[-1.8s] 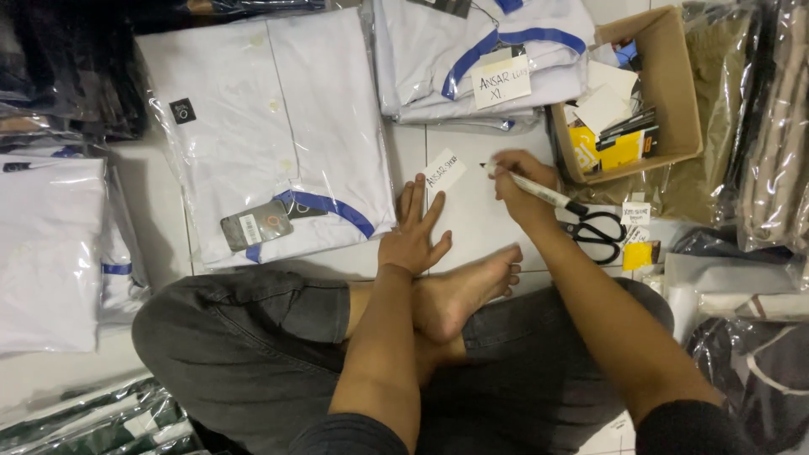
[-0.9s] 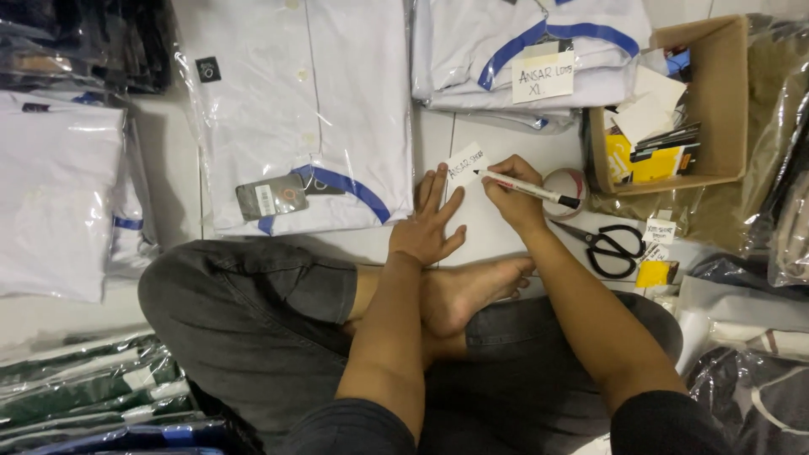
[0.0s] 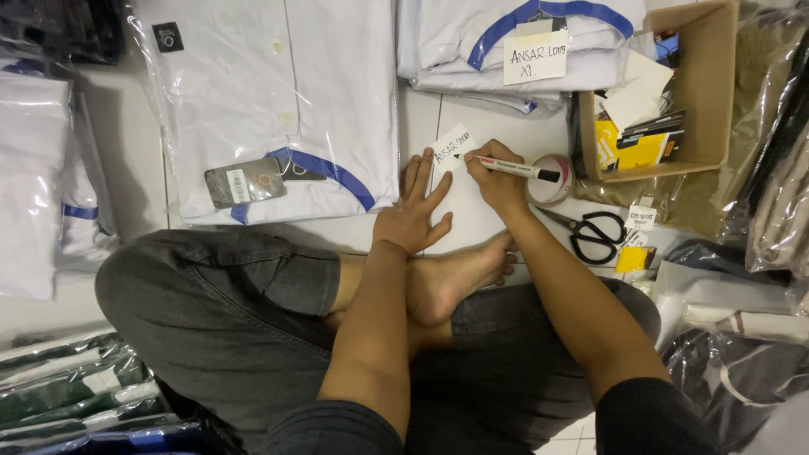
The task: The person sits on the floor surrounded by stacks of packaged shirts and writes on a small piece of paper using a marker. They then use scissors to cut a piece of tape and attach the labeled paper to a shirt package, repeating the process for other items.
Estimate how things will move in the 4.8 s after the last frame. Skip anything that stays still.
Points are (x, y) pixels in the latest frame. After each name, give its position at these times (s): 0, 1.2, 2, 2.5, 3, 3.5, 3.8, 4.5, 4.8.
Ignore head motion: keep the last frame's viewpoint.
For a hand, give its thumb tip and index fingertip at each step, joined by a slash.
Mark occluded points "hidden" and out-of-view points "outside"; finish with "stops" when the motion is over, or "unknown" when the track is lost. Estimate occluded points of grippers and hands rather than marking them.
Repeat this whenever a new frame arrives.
white marker with black cap: (511, 167) (507, 169) (512, 164) (516, 168) (525, 162) (561, 208) (562, 199) (513, 221) (580, 193)
small handwritten paper label: (453, 147) (453, 147) (452, 146) (452, 147) (452, 147) (452, 137) (462, 137) (459, 123) (459, 123)
left hand: (447, 215)/(448, 177) (448, 214)/(448, 176) (448, 214)/(448, 174) (448, 214)/(448, 174) (448, 213)/(447, 174) (455, 216)/(437, 165) (460, 232)/(456, 174) (447, 205)/(453, 242) (471, 221)/(475, 212)
right hand: (471, 161)/(473, 164) (467, 167)/(470, 169) (469, 163)/(474, 167) (477, 165)/(478, 167) (488, 155)/(488, 161) (539, 226)/(542, 227) (554, 224)/(560, 229) (525, 196)/(527, 189) (577, 185)/(548, 179)

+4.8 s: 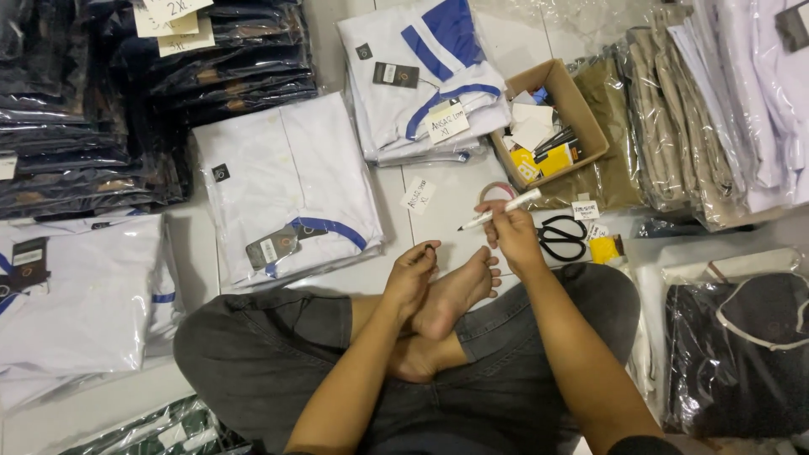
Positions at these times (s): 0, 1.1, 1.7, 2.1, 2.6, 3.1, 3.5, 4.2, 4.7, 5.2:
white marker with black cap: (501, 210) (463, 232) (431, 248) (426, 242) (413, 227) stops
roll of masking tape: (498, 198) (498, 198) (495, 199) (457, 211) (427, 233) (430, 234) (428, 235) (446, 241) (447, 255) (450, 252)
left hand: (433, 249)/(438, 245) (438, 264)/(437, 255) (409, 269)/(405, 264) (430, 265)/(419, 252) (422, 238)/(408, 220) (412, 232)/(412, 234) (386, 229)/(390, 233) (426, 256)/(431, 231) (427, 244)/(425, 250) (442, 261)/(430, 233)
right hand: (498, 206)/(478, 208) (455, 253)/(449, 249) (483, 227)/(492, 207) (468, 225)/(463, 218) (450, 247)/(446, 244) (450, 248)/(444, 244) (454, 246)/(447, 250) (472, 224)/(463, 233) (458, 237)/(452, 244) (457, 233)/(451, 245)

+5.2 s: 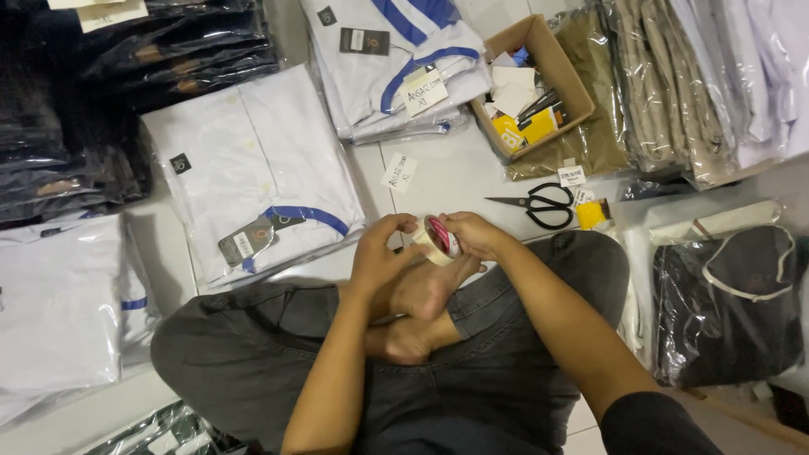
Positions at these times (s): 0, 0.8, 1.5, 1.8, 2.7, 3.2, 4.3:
roll of masking tape: (436, 239) (424, 239) (411, 265) (410, 266) (412, 268) (417, 268) (432, 252)
black scissors: (538, 203) (538, 203) (531, 213) (519, 217) (466, 253) (474, 248) (514, 209)
left hand: (428, 250)/(413, 222) (410, 231)/(401, 236) (410, 249)/(399, 240) (411, 249)/(402, 235) (414, 245)/(413, 247) (414, 240)/(413, 240) (413, 230)/(420, 208)
right hand: (443, 216)/(437, 228) (433, 220)/(428, 227) (555, 229)/(550, 208) (546, 217)/(530, 196) (484, 293)/(461, 234) (494, 261)/(475, 227) (433, 210)/(434, 202)

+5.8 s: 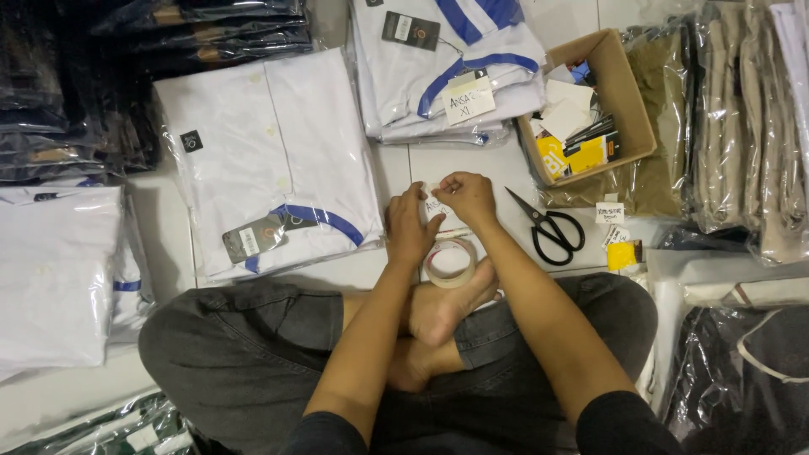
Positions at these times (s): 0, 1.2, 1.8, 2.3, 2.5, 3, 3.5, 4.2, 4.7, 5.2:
small handwritten paper label: (437, 206) (437, 207) (442, 206) (352, 263) (306, 269) (298, 270) (303, 267) (313, 262) (421, 297) (526, 49)
stack of bagged white shirts with blue collar: (269, 162) (269, 162) (269, 162) (269, 162) (269, 162) (269, 162) (269, 162) (278, 159) (398, 138) outside
left hand: (443, 220)/(422, 186) (442, 223)/(418, 196) (429, 217)/(420, 195) (328, 251)/(323, 235) (237, 238)/(225, 225) (287, 256)/(212, 197) (281, 226)/(192, 192) (218, 193)/(216, 192) (314, 190)/(299, 175) outside
right hand: (438, 197)/(442, 192) (446, 212)/(453, 202) (435, 221)/(454, 187) (360, 254)/(363, 239) (316, 262)/(336, 238) (305, 264)/(306, 240) (340, 251)/(337, 249) (342, 162)/(360, 163) (494, 157)/(502, 167) outside

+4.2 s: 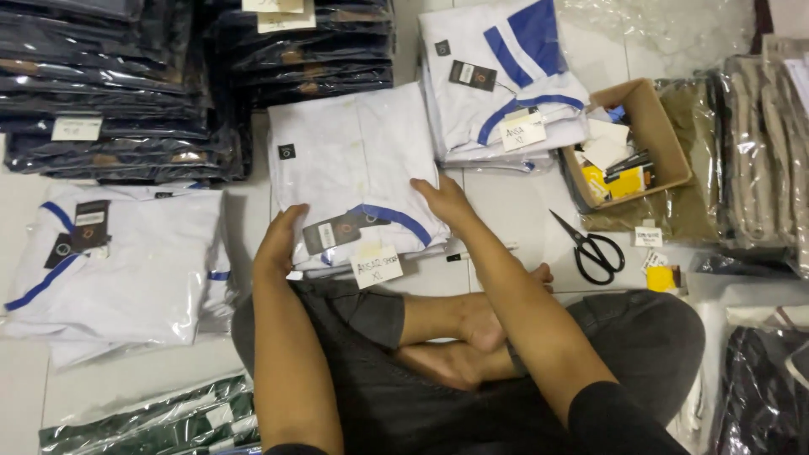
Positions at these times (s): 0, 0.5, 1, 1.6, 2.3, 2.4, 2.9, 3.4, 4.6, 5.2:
small handwritten paper label: (377, 268) (487, 290) (565, 102) (538, 115) hidden hidden hidden (372, 251) (367, 220) (363, 209)
stack of bagged white shirts with blue collar: (358, 177) (479, 156) outside (531, 27) (512, 87) (494, 116) (355, 190) (345, 160) (345, 144) (347, 137)
stack of bagged white shirts with blue stripes: (501, 83) (501, 83) (501, 83) (501, 83) (513, 193) (498, 226) (379, 289) (368, 258) (377, 259) (377, 259)
left hand: (301, 205)/(293, 206) (407, 195)/(386, 186) (491, 15)/(475, 30) (479, 45)/(463, 67) (449, 101)/(420, 119) (430, 141)/(401, 150) (299, 230)/(269, 237) (301, 206)/(277, 217) (246, 188)/(295, 193) (259, 189)/(228, 182)
right hand: (412, 182)/(421, 186) (552, 176)/(557, 186) (632, 8)/(628, 7) (590, 41)/(588, 57) (585, 102)/(578, 108) (565, 138)/(561, 135) (420, 200)/(423, 201) (402, 172)/(415, 180) (426, 155)/(427, 154) (430, 169)/(420, 170)

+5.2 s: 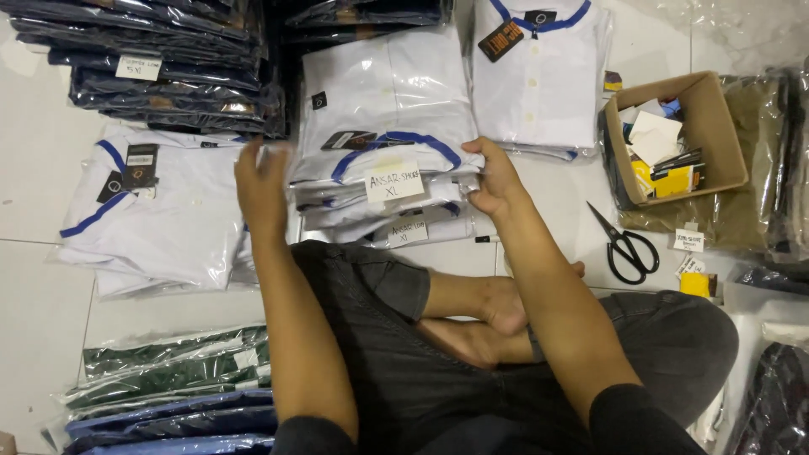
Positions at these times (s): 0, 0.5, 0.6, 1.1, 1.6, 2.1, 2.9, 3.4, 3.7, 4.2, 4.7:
small handwritten paper label: (393, 185) (399, 166) (393, 150) (400, 132) (422, 184) (426, 212) (422, 247) (497, 265) (457, 250) (443, 253) (443, 253)
stack of bagged white shirts with blue collar: (386, 107) (387, 103) (387, 95) (391, 91) (397, 112) (393, 123) (413, 147) (495, 165) (448, 151) (424, 161) (435, 163)
stack of bagged white shirts with blue stripes: (394, 227) (394, 227) (394, 227) (411, 222) (406, 237) (406, 237) (409, 244) (484, 257) (450, 237) hidden hidden
bagged white shirts with orange tag: (537, 73) (537, 73) (537, 73) (537, 73) (537, 73) (537, 73) (537, 73) (537, 73) (537, 73) (555, 66) (604, 53)
left hand: (291, 149)/(262, 140) (383, 174)/(396, 150) (369, 162)/(380, 134) (380, 150)/(383, 122) (404, 185)/(423, 179) (320, 155)/(283, 163) (365, 165)/(330, 173) (469, 171)/(418, 174) (409, 167)/(362, 170) (368, 149)/(332, 169) (394, 162)/(353, 165)
right hand: (468, 148)/(457, 148) (484, 141)/(460, 139) (511, 138)/(472, 140) (441, 193)/(427, 191) (472, 232)/(475, 219) (509, 151)/(501, 153) (468, 162)/(483, 180) (555, 187)/(559, 200) (509, 174)/(509, 184) (593, 106)/(566, 135) (640, 43)/(637, 52)

